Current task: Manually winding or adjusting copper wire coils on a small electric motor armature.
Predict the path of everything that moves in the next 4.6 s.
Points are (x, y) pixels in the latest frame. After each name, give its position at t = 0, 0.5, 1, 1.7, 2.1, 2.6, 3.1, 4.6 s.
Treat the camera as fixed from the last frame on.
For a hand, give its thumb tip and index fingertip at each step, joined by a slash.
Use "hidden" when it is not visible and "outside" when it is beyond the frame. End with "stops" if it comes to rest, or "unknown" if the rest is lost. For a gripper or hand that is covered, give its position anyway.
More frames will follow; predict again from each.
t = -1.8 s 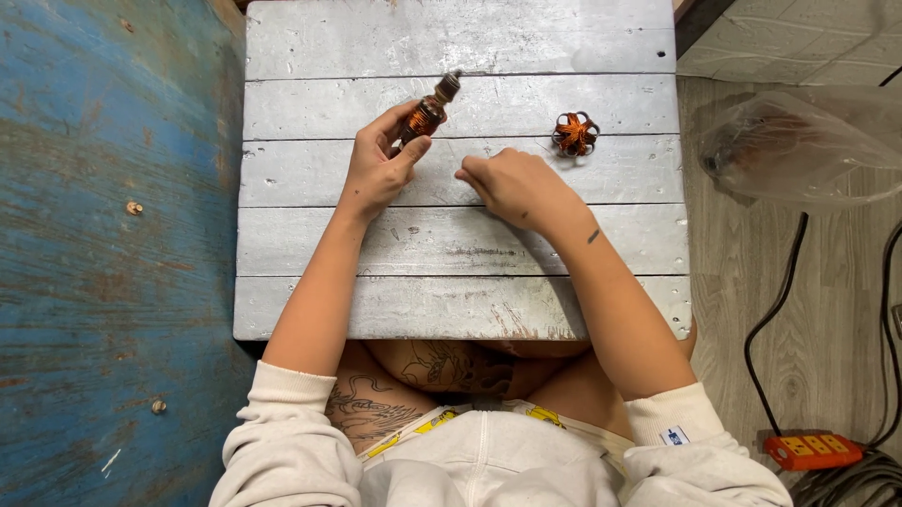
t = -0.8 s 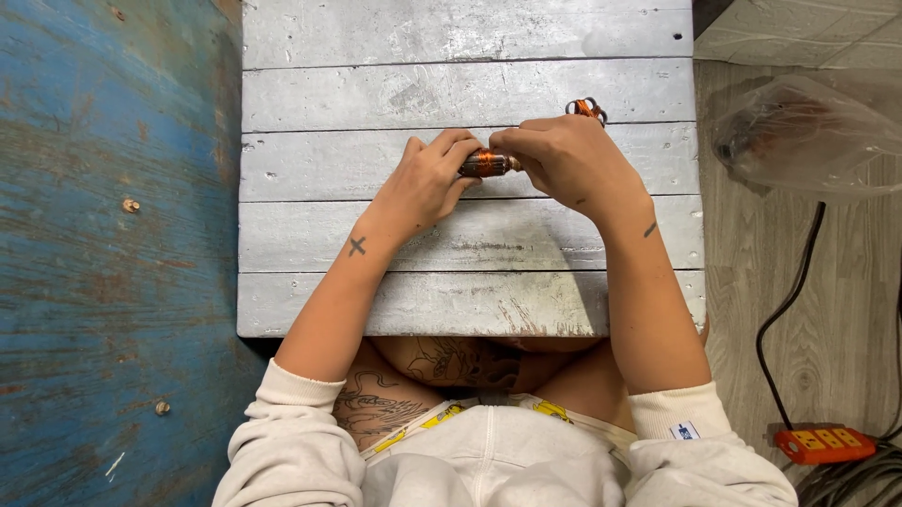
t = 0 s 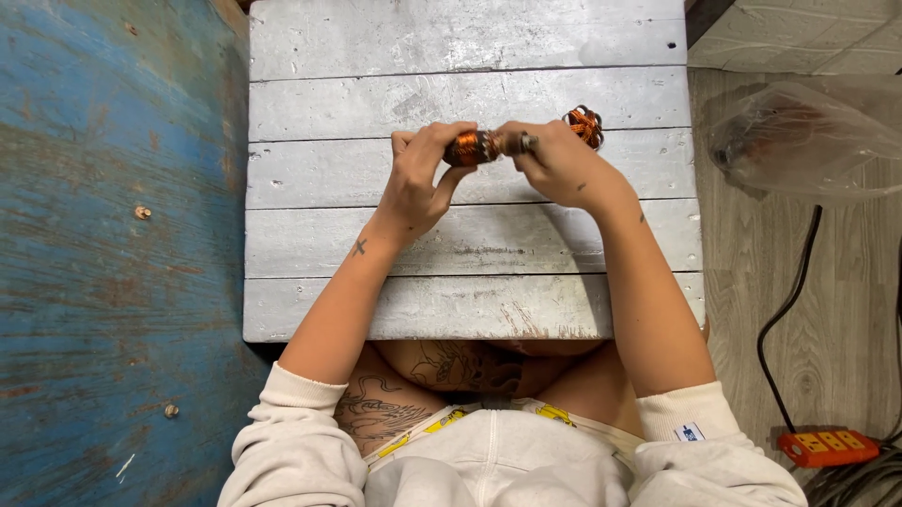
copper-wound motor armature: (469, 146) (455, 135) (500, 170) (492, 167) (467, 146) (466, 154) (489, 183) (461, 141)
left hand: (483, 163)/(479, 124) (447, 150)/(448, 118) (488, 167)/(497, 144) (498, 181)/(498, 145) (470, 160)/(464, 124) (450, 174)/(462, 139) (471, 186)/(487, 166) (469, 156)/(463, 117)
right hand: (514, 151)/(493, 152) (488, 161)/(486, 171) (523, 136)/(514, 145) (519, 148)/(513, 162) (491, 183)/(504, 194) (491, 190)/(507, 205) (516, 153)/(554, 163) (487, 160)/(492, 188)

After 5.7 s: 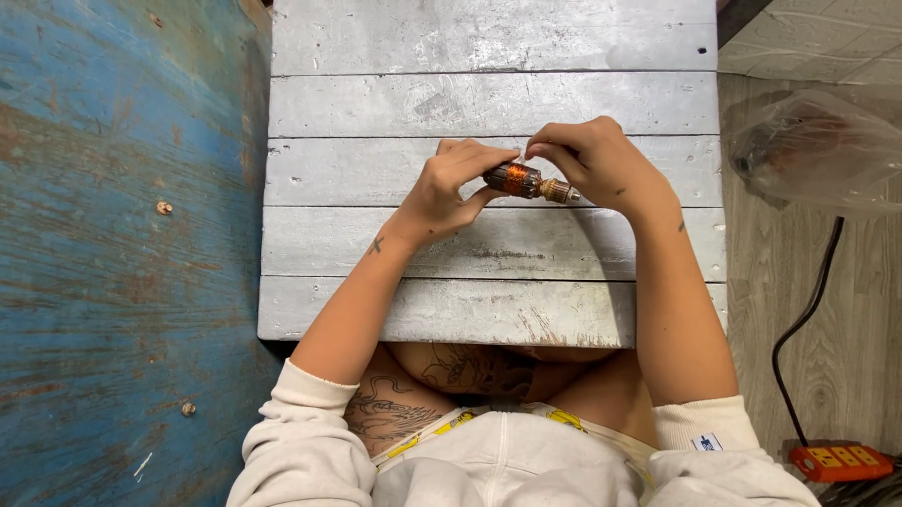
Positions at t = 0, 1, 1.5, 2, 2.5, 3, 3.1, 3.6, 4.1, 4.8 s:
copper-wound motor armature: (514, 179) (507, 170) (511, 172) (475, 120) (494, 149) (523, 178) (513, 169) (467, 118) (478, 125) (520, 173)
left hand: (515, 189)/(521, 156) (497, 178)/(507, 149) (511, 183)/(518, 149) (484, 143)/(474, 99) (480, 170)/(494, 130) (514, 196)/(528, 153) (511, 192)/(523, 146) (480, 143)/(467, 106) (471, 147)/(470, 111) (512, 178)/(527, 152)
right hand: (537, 145)/(532, 156) (527, 144)/(513, 147) (534, 151)/(524, 153) (512, 162)/(508, 159) (532, 146)/(523, 147) (554, 147)/(539, 153) (557, 148)/(538, 154) (516, 168)/(510, 171) (523, 160)/(506, 161) (547, 150)/(538, 147)

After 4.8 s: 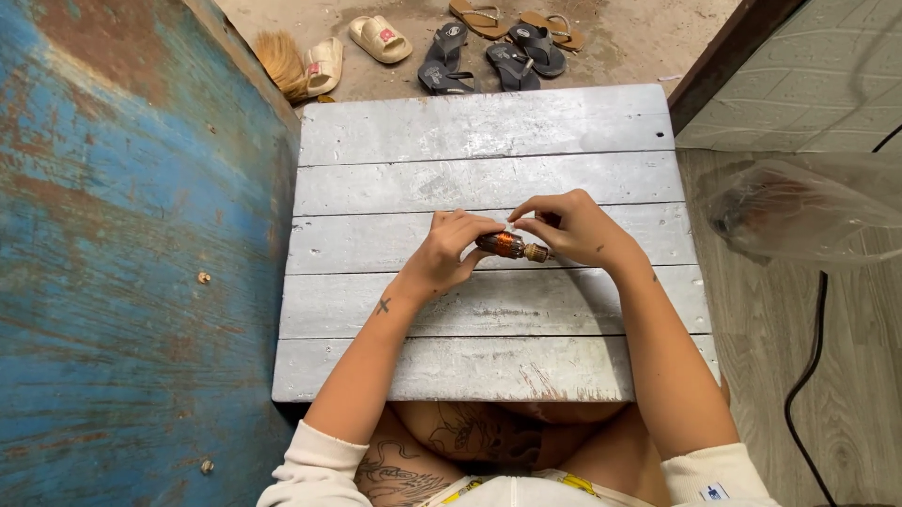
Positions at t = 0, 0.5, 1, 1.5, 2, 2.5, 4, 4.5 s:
copper-wound motor armature: (502, 244) (472, 209) (469, 216) (484, 227) (493, 234) (496, 237) (456, 206) (499, 240)
left hand: (496, 248)/(505, 226) (483, 229)/(479, 190) (464, 228)/(475, 199) (474, 232)/(492, 210) (480, 235)/(497, 213) (490, 238)/(505, 217) (460, 217)/(462, 190) (484, 242)/(501, 222)
right hand: (522, 223)/(515, 222) (503, 231)/(509, 242) (493, 246)/(490, 246) (505, 220)/(500, 223) (513, 214)/(513, 214) (520, 208)/(517, 218) (485, 244)/(485, 247) (518, 220)/(508, 223)

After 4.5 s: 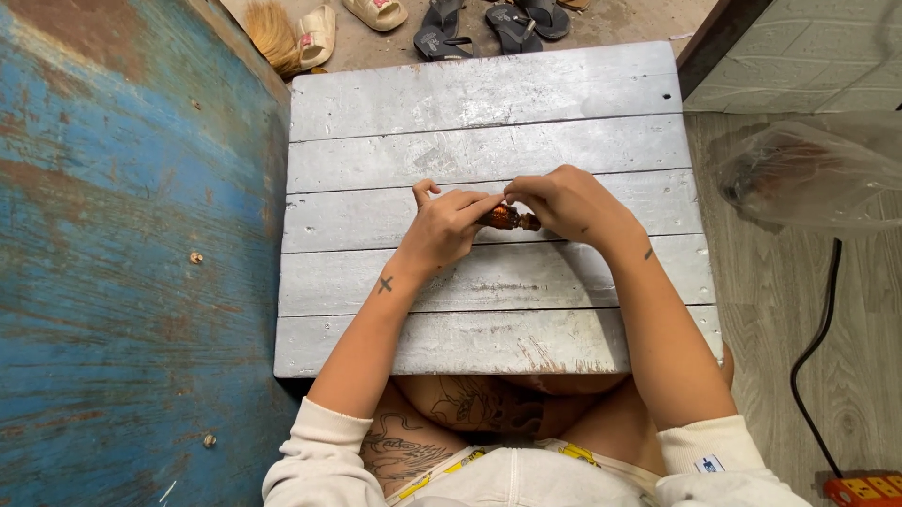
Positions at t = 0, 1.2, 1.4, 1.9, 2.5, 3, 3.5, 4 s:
copper-wound motor armature: (500, 215) (476, 186) (490, 199) (504, 213) (510, 220) (471, 184) (439, 164) (388, 147)
flower-shaped copper wire spool: (574, 189) (574, 189) (574, 189) (574, 189) (574, 189) (574, 189) (506, 211) (554, 148)
left hand: (485, 218)/(503, 196) (475, 196)/(475, 167) (484, 199)/(494, 178) (486, 202)/(508, 189) (503, 218)/(520, 194) (477, 193)/(477, 160) (450, 176)/(437, 137) (407, 159)/(386, 125)
right hand: (520, 194)/(510, 197) (496, 210)/(495, 217) (509, 203)/(503, 205) (518, 198)/(514, 195) (524, 190)/(513, 194) (521, 182)/(510, 158) (497, 227)/(488, 186) (539, 169)/(545, 137)

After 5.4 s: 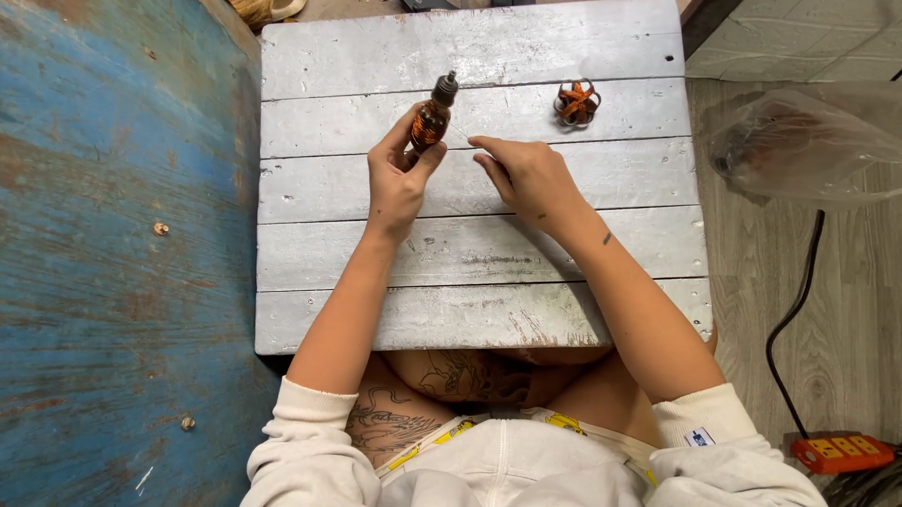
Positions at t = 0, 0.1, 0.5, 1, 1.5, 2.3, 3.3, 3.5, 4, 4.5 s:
copper-wound motor armature: (430, 124) (424, 120) (389, 103) (371, 96) (360, 93) (449, 142) (492, 190) (499, 191) (430, 136) (436, 139)
left hand: (447, 142)/(430, 98) (439, 137)/(422, 97) (409, 121)/(397, 88) (386, 115)/(381, 85) (381, 111)/(367, 81) (456, 160)/(455, 123) (475, 190)/(481, 172) (490, 200)/(485, 172) (435, 158)/(427, 117) (425, 163)/(422, 126)
right hand: (482, 156)/(473, 138) (487, 151)/(477, 140) (507, 131)/(501, 123) (523, 126)/(510, 118) (519, 129)/(509, 121) (468, 174)/(470, 180) (495, 173)/(491, 168) (502, 172)/(496, 164) (465, 183)/(450, 185) (471, 181)/(463, 174)

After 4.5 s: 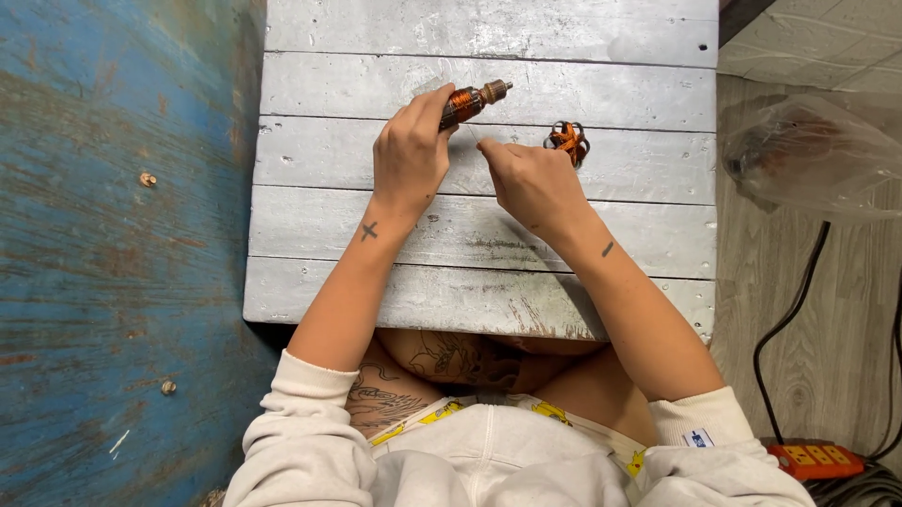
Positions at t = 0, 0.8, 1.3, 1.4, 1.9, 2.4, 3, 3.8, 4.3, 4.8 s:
copper-wound motor armature: (461, 104) (510, 151) (544, 190) (537, 188) (455, 98) (509, 170) (512, 165) (422, 60) (482, 112) (542, 174)
left hand: (445, 130)/(448, 87) (474, 139)/(497, 93) (531, 174)/(543, 144) (530, 177)/(531, 142) (461, 116)/(450, 74) (493, 181)/(511, 149) (513, 191)/(518, 150) (435, 86)/(428, 64) (469, 120)/(474, 97) (533, 159)/(546, 155)
right hand: (494, 155)/(487, 146) (531, 139)/(516, 132) (546, 154)/(542, 150) (535, 154)/(533, 151) (498, 163)/(488, 162) (536, 135)/(525, 136) (548, 125)/(545, 146) (516, 149)/(536, 158) (529, 151)/(499, 151) (565, 123)/(550, 125)

